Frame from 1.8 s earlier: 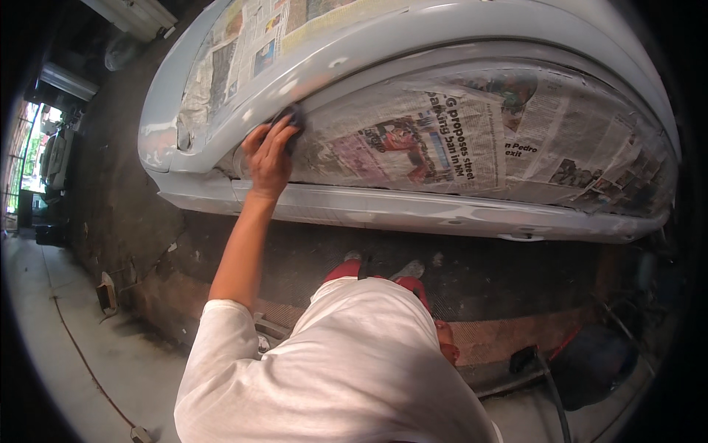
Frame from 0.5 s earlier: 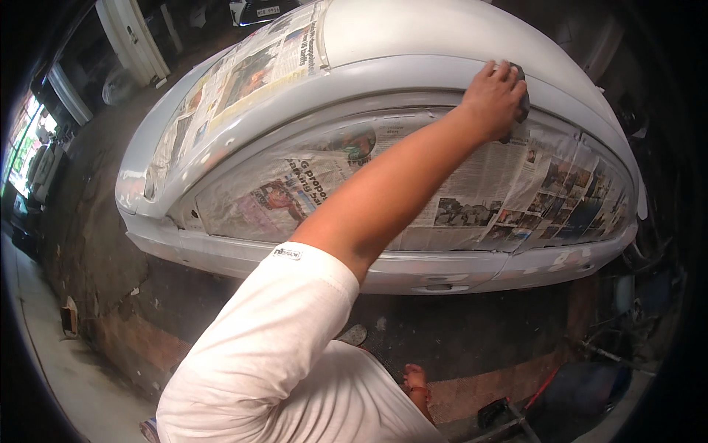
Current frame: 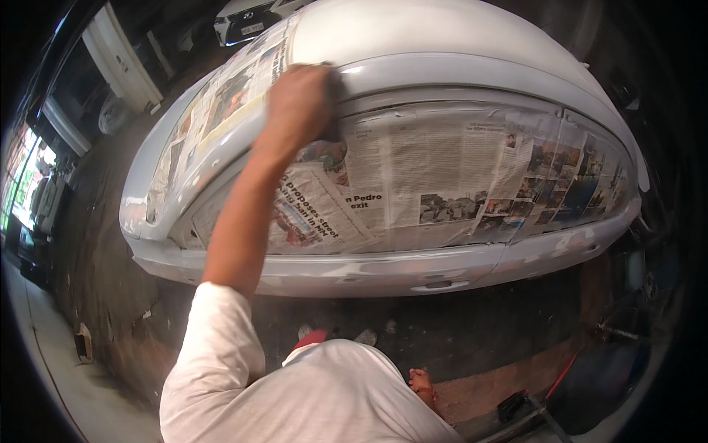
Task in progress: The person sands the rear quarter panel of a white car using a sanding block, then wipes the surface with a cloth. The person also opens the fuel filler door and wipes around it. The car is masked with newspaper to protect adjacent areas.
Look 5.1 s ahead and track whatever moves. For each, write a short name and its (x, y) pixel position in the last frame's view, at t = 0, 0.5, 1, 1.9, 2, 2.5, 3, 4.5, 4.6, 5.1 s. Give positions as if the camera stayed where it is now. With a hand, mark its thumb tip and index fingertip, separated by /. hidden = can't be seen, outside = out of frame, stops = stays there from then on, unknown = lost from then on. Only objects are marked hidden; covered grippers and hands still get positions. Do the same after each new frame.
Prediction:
dark grey cloth: (330, 100) (267, 172) (293, 143) (268, 140) (268, 150) (361, 89) (194, 207) (219, 267) (220, 266) (302, 272)
left hand: (321, 86)/(329, 67) (287, 150)/(281, 150) (362, 119)/(357, 115) (266, 120)/(254, 101) (299, 124)/(279, 98) (393, 103)/(383, 65) (187, 196)/(178, 188) (245, 270)/(221, 255) (246, 267)/(222, 255) (330, 274)/(302, 261)
right hand: (408, 369)/(412, 371) (444, 258)/(448, 253) (414, 108)/(418, 102) (427, 318)/(432, 319) (419, 335)/(423, 335) (427, 305)/(430, 301) (406, 342)/(410, 338) (380, 345)/(389, 340) (388, 337)/(396, 331) (454, 337)/(458, 332)

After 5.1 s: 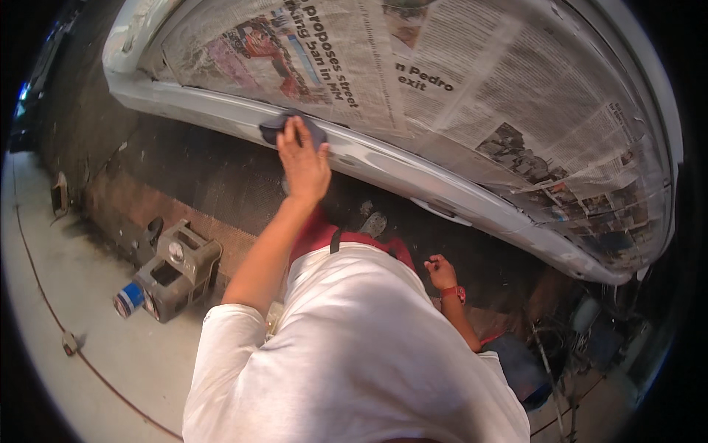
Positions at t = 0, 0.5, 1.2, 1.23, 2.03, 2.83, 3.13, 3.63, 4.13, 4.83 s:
dark grey cloth: (291, 131) (415, 191) (498, 224) (501, 227) (525, 223) (341, 129) (262, 101) (180, 90) (240, 113) (418, 175)
left hand: (325, 143)/(296, 117) (434, 226)/(437, 190) (517, 243)/(519, 217) (519, 248)/(521, 223) (405, 274)/(399, 264) (350, 326)/(351, 322) (357, 339)/(359, 336) (381, 331)/(382, 331) (349, 325)/(345, 323) (406, 337)/(410, 332)
right hand: (425, 264)/(431, 260) (435, 281)/(440, 276) (507, 266)/(505, 259) (513, 264)/(508, 257) (516, 240)/(512, 227) (349, 152)/(323, 133) (271, 122)/(246, 107) (189, 104)/(174, 97) (254, 125)/(240, 123) (431, 190)/(410, 182)

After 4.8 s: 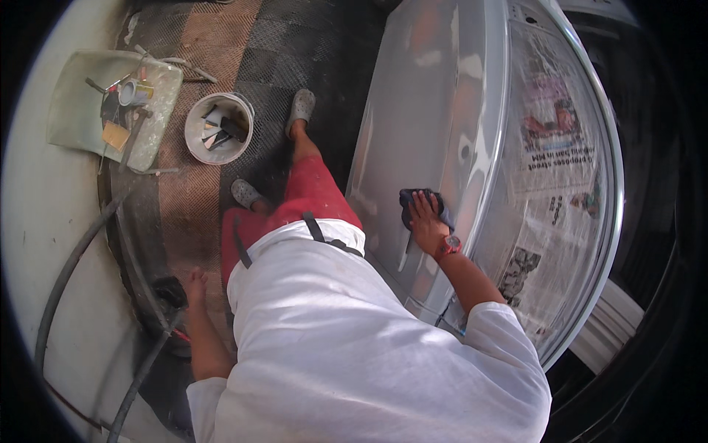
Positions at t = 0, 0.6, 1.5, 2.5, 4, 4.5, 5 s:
dark grey cloth: (423, 208) (448, 10) (413, 97) (416, 8) (377, 102) (388, 72) (360, 183)
left hand: (196, 267)/(200, 268) (222, 219)/(218, 219) (367, 155)/(357, 158) (364, 137)/(358, 139) (366, 121)/(360, 120) (352, 150)/(349, 145) (261, 205)/(248, 191)
right hand: (411, 224)/(412, 202) (440, 21)/(440, 9) (417, 111)/(409, 101) (405, 24)/(406, 15) (366, 112)/(372, 109) (383, 85)/(382, 80) (357, 193)/(355, 183)

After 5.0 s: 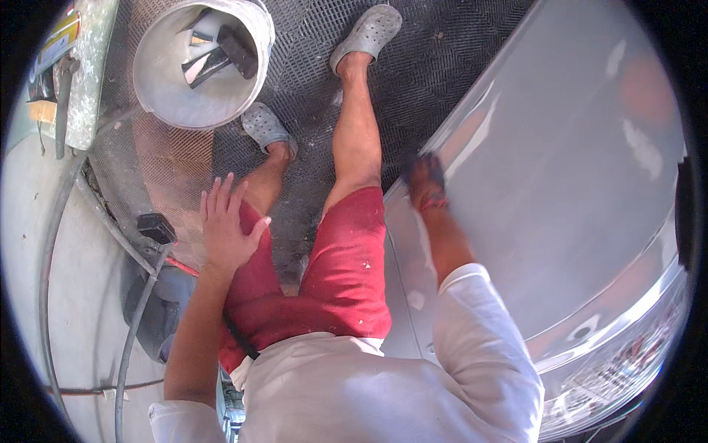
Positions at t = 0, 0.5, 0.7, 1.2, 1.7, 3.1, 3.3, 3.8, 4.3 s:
dark grey cloth: (421, 173) (512, 118) (515, 142) (572, 183) (419, 313) (352, 321) (427, 277) (435, 281) (406, 342)
left hand: (268, 222)/(247, 190) (277, 241)/(263, 217) (280, 240)/(265, 218) (220, 242)/(216, 232) (207, 254)/(207, 242) (368, 332)/(370, 308) (420, 299)/(425, 272) (416, 291)/(428, 281) (400, 359)/(397, 341)
right hand: (413, 186)/(414, 168) (493, 135)/(496, 118) (497, 155)/(502, 138) (537, 209)/(545, 181) (416, 317)/(415, 304) (348, 373)/(369, 359) (347, 361)/(361, 348) (298, 356)/(305, 346) (320, 351)/(328, 340)

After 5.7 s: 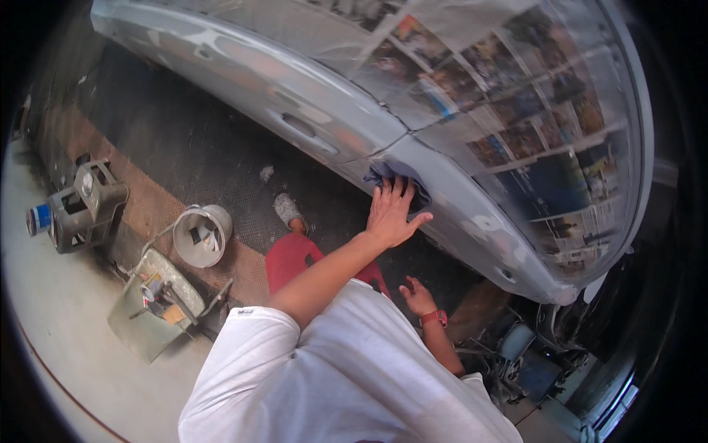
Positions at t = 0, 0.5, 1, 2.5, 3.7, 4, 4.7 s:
dark grey cloth: (397, 183) (410, 162) (509, 250) (516, 260) (475, 247) (488, 274) (517, 249)
left hand: (424, 206)/(397, 170) (432, 185)/(423, 153) (509, 269)/(523, 255) (519, 273)/(523, 258) (471, 237)/(457, 236) (486, 270)/(486, 260) (365, 347)/(361, 340)
right hand: (401, 287)/(409, 277) (415, 309)/(420, 302) (431, 320)/(435, 315) (479, 320)/(480, 317) (490, 304)/(490, 295) (513, 304)/(514, 295) (513, 259)/(514, 255)

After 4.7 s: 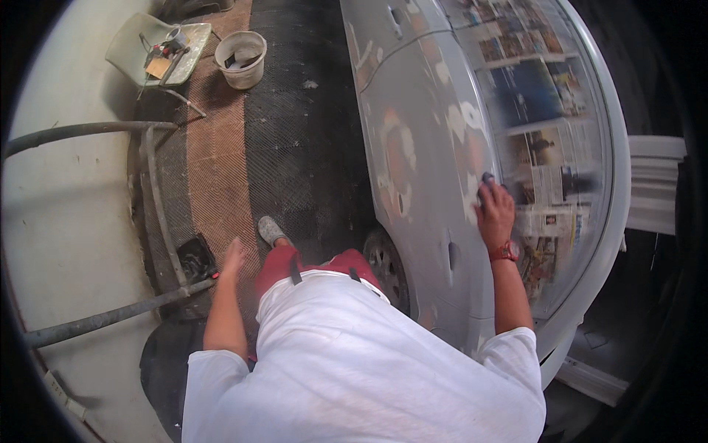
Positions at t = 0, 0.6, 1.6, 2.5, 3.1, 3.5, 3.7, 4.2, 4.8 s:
dark grey cloth: (488, 183) (434, 70) (419, 234) (407, 193) (394, 176) (373, 117) (382, 180) (372, 115) (375, 147)
left hand: (238, 239)/(238, 241) (240, 289)/(239, 290) (246, 313)/(246, 315) (376, 215)/(373, 208) (374, 190)/(373, 198) (370, 186)/(368, 193) (367, 177)/(366, 184) (367, 187)/(365, 186) (360, 211)/(359, 210)
right hand: (478, 207)/(483, 186) (432, 93)/(426, 75) (428, 242)/(415, 236) (416, 198)/(409, 198) (403, 178)/(398, 182) (379, 126)/(372, 120) (387, 185)/(381, 185) (371, 128)/(371, 123) (373, 159)/(373, 156)

